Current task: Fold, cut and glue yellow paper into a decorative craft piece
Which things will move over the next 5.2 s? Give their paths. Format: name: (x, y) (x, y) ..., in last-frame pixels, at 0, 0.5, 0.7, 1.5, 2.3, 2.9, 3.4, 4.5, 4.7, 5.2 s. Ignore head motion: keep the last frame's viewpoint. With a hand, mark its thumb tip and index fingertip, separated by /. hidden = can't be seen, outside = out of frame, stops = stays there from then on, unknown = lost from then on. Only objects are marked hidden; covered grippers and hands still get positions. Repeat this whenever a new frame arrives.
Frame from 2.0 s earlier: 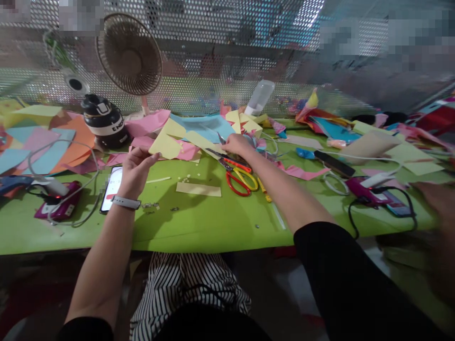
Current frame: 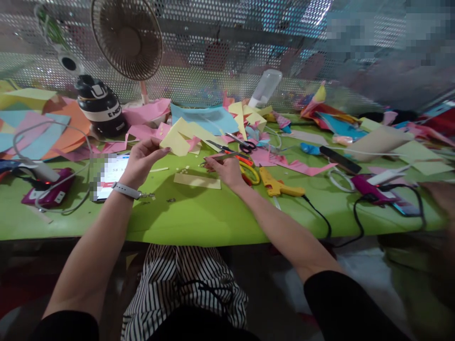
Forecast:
folded yellow paper piece: (178, 138) (191, 151) (194, 154) (196, 150) (198, 155) (202, 160) (203, 158) (202, 155) stops
metal tweezers: (222, 158) (223, 169) (222, 170) (225, 157) (223, 158) (227, 157) stops
left hand: (170, 152)/(164, 149) (188, 163)/(183, 163) (189, 162)/(184, 165) (188, 163)/(185, 164) (188, 164)/(187, 167) (189, 170)/(188, 170) (192, 170)/(190, 172) (189, 165)/(188, 168) (190, 166)/(189, 169) (192, 168)/(191, 170)
right hand: (203, 158)/(204, 162) (202, 168)/(198, 164) (201, 170)/(197, 165) (212, 152)/(211, 156) (211, 154)/(211, 156) (214, 153)/(213, 156) (213, 153)/(213, 156) (216, 149)/(217, 153) (215, 150)/(215, 153) (213, 151)/(214, 155)

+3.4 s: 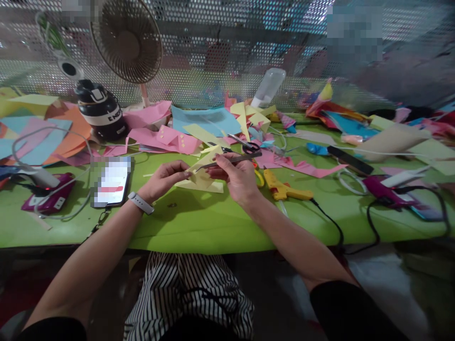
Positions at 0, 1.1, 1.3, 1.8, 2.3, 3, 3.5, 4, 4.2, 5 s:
folded yellow paper piece: (204, 162) (203, 158) (204, 159) (207, 158) (206, 158) (196, 156) (197, 155) (202, 152) (206, 152) (207, 155)
metal tweezers: (229, 160) (233, 159) (232, 158) (230, 160) (232, 160) (219, 174) (216, 174) (240, 158) stops
left hand: (193, 175)/(191, 176) (190, 169)/(189, 172) (190, 171)/(189, 172) (193, 173)/(192, 174) (194, 174)/(193, 175) (187, 166)/(186, 167) (187, 166)/(186, 168) (193, 169)/(191, 171) (196, 171)/(194, 173) (198, 173)/(197, 174)
right hand: (215, 156)/(215, 159) (218, 153)/(218, 156) (217, 153)/(216, 156) (214, 155)/(216, 158) (214, 155)/(215, 159) (195, 184)/(198, 186) (193, 183)/(198, 183) (223, 153)/(223, 156) (221, 153)/(222, 157) (219, 154)/(220, 158)

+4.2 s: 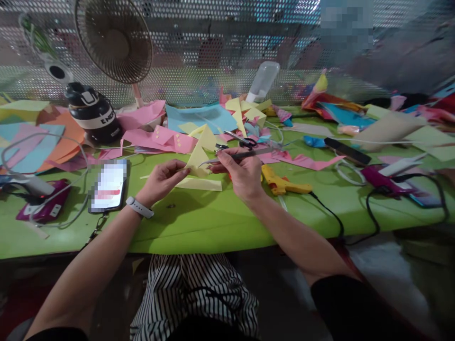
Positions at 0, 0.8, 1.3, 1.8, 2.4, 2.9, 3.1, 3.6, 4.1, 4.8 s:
folded yellow paper piece: (201, 152) (203, 154) (203, 154) (203, 154) (204, 154) (205, 155) (205, 154) (205, 156) (198, 170) (195, 172)
metal tweezers: (236, 156) (237, 157) (236, 158) (237, 158) (234, 160) (235, 158) (234, 158) (236, 158) (248, 152) (250, 152)
left hand: (192, 171)/(191, 173) (194, 174)/(194, 174) (194, 174)/(194, 174) (194, 173)/(192, 174) (194, 173)/(193, 176) (194, 174)/(192, 176) (194, 174)/(192, 176) (194, 174)/(192, 175) (185, 167)/(180, 173) (172, 160)/(171, 168)
right hand: (216, 152)/(218, 155) (214, 153)/(216, 157) (213, 154)/(215, 156) (214, 153)/(217, 156) (210, 156)/(213, 159) (213, 157)/(214, 158) (212, 156)/(213, 158) (213, 155)/(214, 158) (228, 145)/(227, 149) (232, 144)/(233, 147)

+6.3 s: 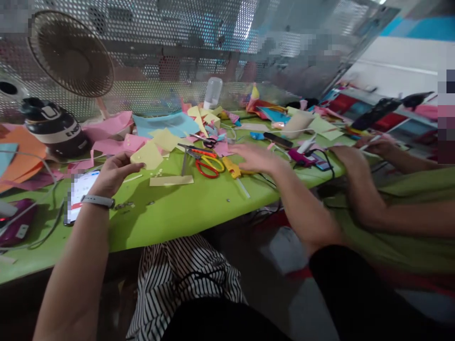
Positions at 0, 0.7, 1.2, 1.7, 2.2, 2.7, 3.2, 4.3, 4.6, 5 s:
folded yellow paper piece: (154, 151) (158, 157) (158, 163) (162, 164) (163, 164) (163, 164) (163, 163) (155, 158) (151, 155) (150, 154)
metal tweezers: (185, 161) (185, 161) (185, 161) (185, 161) (185, 161) (185, 161) (185, 161) (185, 161) (182, 171) (185, 156)
yellow hot glue gun: (233, 168) (234, 152) (211, 161) (183, 172) (182, 172) (182, 173) (183, 173) (230, 172) (239, 172) (239, 172)
left hand: (145, 168)/(138, 163) (148, 178)/(142, 170) (151, 180)/(149, 175) (156, 182)/(151, 177) (156, 182)/(152, 177) (155, 182)/(152, 177) (154, 181)/(153, 175) (145, 173)/(142, 170) (141, 171)/(138, 168) (140, 171)/(137, 168)

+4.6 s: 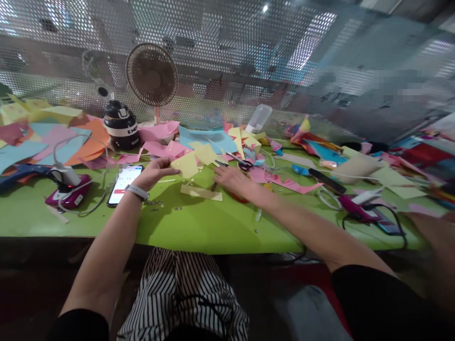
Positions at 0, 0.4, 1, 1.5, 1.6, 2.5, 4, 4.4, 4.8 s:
folded yellow paper piece: (193, 161) (193, 160) (191, 159) (192, 161) (192, 161) (194, 162) (195, 165) (203, 174) (203, 173)
metal tweezers: (215, 183) (225, 170) (225, 173) (215, 179) (215, 180) (213, 182) (224, 184) (225, 193) (222, 193)
left hand: (181, 173)/(179, 170) (180, 172)/(178, 169) (181, 171)/(178, 168) (182, 172)/(179, 169) (182, 172)/(179, 169) (184, 174)/(181, 170) (187, 176)/(184, 173) (193, 184)/(192, 181) (194, 184)/(193, 181)
right hand: (221, 178)/(217, 181) (221, 175)/(227, 170) (212, 179)/(212, 182) (200, 180)/(200, 181) (200, 182)/(198, 182) (199, 183)/(198, 182) (210, 186)/(205, 182) (212, 192)/(206, 185) (211, 193)/(204, 184)

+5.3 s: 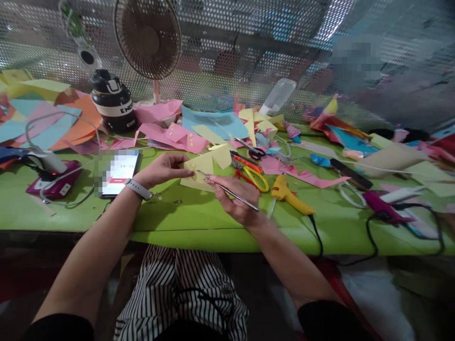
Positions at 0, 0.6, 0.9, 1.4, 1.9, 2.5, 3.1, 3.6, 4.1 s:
folded yellow paper piece: (207, 162) (207, 163) (206, 163) (207, 162) (211, 153) (213, 151) (211, 151) (210, 156) (208, 155)
metal tweezers: (230, 192) (235, 187) (232, 187) (236, 184) (240, 172) (237, 172) (239, 171) (248, 167) (255, 165)
left hand: (195, 175)/(194, 172) (196, 176)/(194, 172) (195, 176)/(194, 172) (194, 169)/(191, 170) (193, 164)/(189, 164) stops
right hand: (214, 188)/(205, 179) (217, 184)/(210, 176) (214, 185)/(206, 177) (217, 184)/(212, 175) (225, 171)/(222, 165) (222, 173)/(218, 165) (224, 172)/(221, 164) (237, 165)/(233, 162) (245, 160)/(240, 156)

